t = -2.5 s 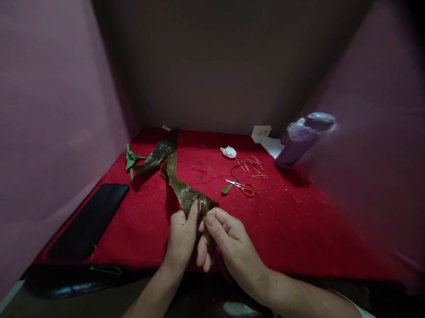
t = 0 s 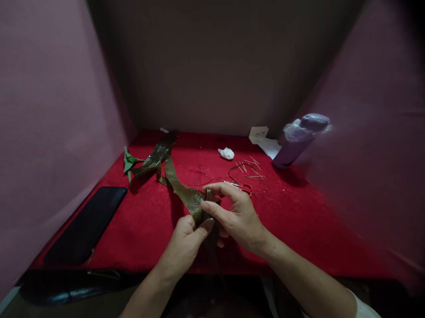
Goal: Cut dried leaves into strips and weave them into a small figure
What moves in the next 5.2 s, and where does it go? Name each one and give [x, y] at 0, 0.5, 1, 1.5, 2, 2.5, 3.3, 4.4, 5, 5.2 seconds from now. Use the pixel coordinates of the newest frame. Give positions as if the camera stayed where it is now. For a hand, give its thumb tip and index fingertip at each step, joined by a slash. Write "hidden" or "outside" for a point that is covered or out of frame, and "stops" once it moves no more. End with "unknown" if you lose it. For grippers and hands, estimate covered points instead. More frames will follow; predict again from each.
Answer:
long split olive-green leaf: [201, 208] [202, 214] [203, 212] [204, 216] [204, 217] [205, 218] [197, 210] [194, 205] [220, 177] [219, 180]
left hand: [217, 218]/[226, 225] [219, 218]/[229, 231] [214, 219]/[224, 229] [215, 222]/[227, 231] [215, 222]/[223, 241] [216, 224]/[221, 241] [203, 209]/[210, 219] [200, 203]/[210, 207] [227, 172]/[234, 185] [226, 179]/[231, 192]
right hand: [206, 203]/[204, 195] [206, 198]/[210, 198] [208, 194]/[200, 185] [212, 200]/[201, 193] [212, 197]/[203, 192] [214, 199]/[205, 194] [217, 189]/[212, 191] [200, 235]/[202, 243] [239, 150]/[227, 145] [234, 154]/[226, 156]

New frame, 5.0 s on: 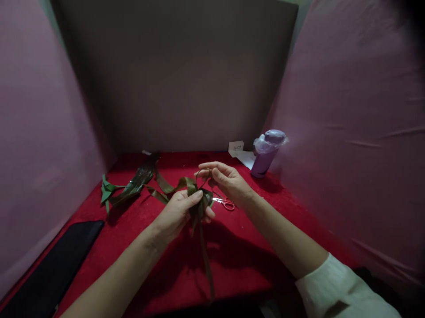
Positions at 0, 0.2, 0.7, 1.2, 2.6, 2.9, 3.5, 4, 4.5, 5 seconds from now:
long split olive-green leaf: [197, 197] [198, 200] [200, 206] [190, 196] [190, 225] [192, 225] [193, 222] [192, 220] [197, 224] [196, 228]
small red-handled scissors: [224, 202] [224, 202] [224, 202] [224, 202] [224, 202] [224, 202] [224, 202] [224, 202] [224, 202] [233, 200]
left hand: [204, 192]/[212, 203] [204, 198]/[211, 209] [207, 204]/[211, 216] [193, 196]/[205, 203] [194, 225]/[198, 229] [197, 223]/[202, 227] [198, 221]/[204, 226] [198, 220]/[201, 222] [204, 225]/[203, 232] [203, 227]/[202, 235]
right hand: [210, 171]/[200, 167] [209, 174]/[202, 176] [204, 180]/[202, 183] [212, 184]/[200, 181] [208, 202]/[207, 206] [198, 210]/[204, 214] [199, 212]/[203, 209] [221, 191]/[223, 197] [230, 203]/[227, 202] [242, 203]/[240, 204]

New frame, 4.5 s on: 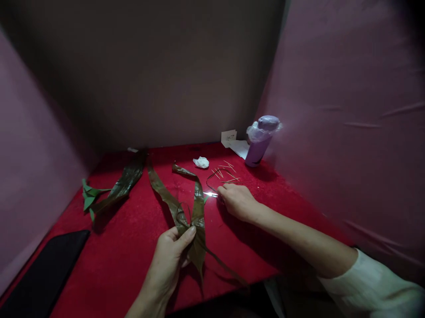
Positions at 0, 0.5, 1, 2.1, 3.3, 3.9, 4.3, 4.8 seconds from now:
small red-handled scissors: [216, 195] [227, 196] [224, 224] [206, 262] [215, 269] [215, 272] stops
right hand: [224, 198]/[222, 197] [237, 198]/[235, 199] [224, 234]/[222, 227] [205, 276]/[202, 270] [208, 284]/[213, 278] [209, 289]/[214, 283] stops

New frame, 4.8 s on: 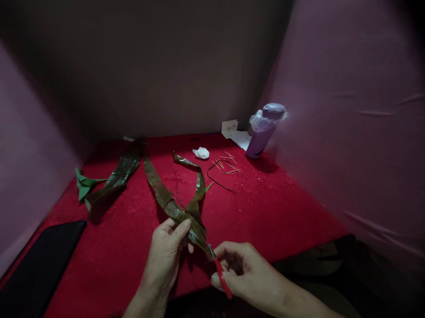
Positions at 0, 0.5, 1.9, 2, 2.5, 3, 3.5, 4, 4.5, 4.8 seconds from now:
long split olive-green leaf: [188, 218] [195, 221] [213, 228] [213, 228] [214, 233] [216, 237] [216, 241] [216, 244] [216, 245] [217, 248]
small red-handled scissors: [217, 263] [221, 273] [234, 287] [234, 287] [234, 283] [233, 276] [233, 270] [234, 259] [232, 256] [233, 254]
left hand: [193, 219]/[193, 224] [202, 225]/[200, 227] [225, 236]/[218, 232] [225, 236]/[218, 232] [227, 241]/[219, 237] [229, 246]/[221, 239] [229, 251]/[221, 243] [229, 254]/[220, 243] [228, 256]/[220, 238] [231, 260]/[223, 241]
right hand: [212, 279]/[215, 274] [215, 290]/[217, 281] [220, 300]/[230, 293] [220, 301]/[230, 293] [220, 293]/[224, 286] [223, 286]/[223, 279] [220, 280]/[224, 279] [228, 268]/[228, 270] [228, 263]/[229, 266] [229, 259]/[229, 262]

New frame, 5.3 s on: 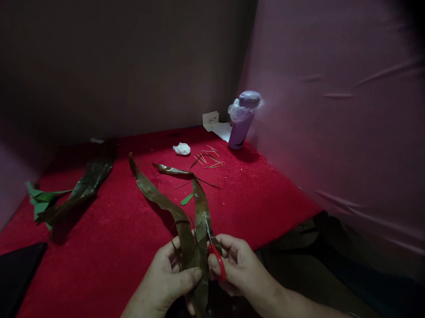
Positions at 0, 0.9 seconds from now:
long split olive-green leaf: [195, 257] [194, 267]
small red-handled scissors: [212, 248] [214, 234]
left hand: [209, 269]/[207, 240] [205, 284]/[206, 241]
right hand: [204, 256]/[208, 255] [205, 240]/[211, 245]

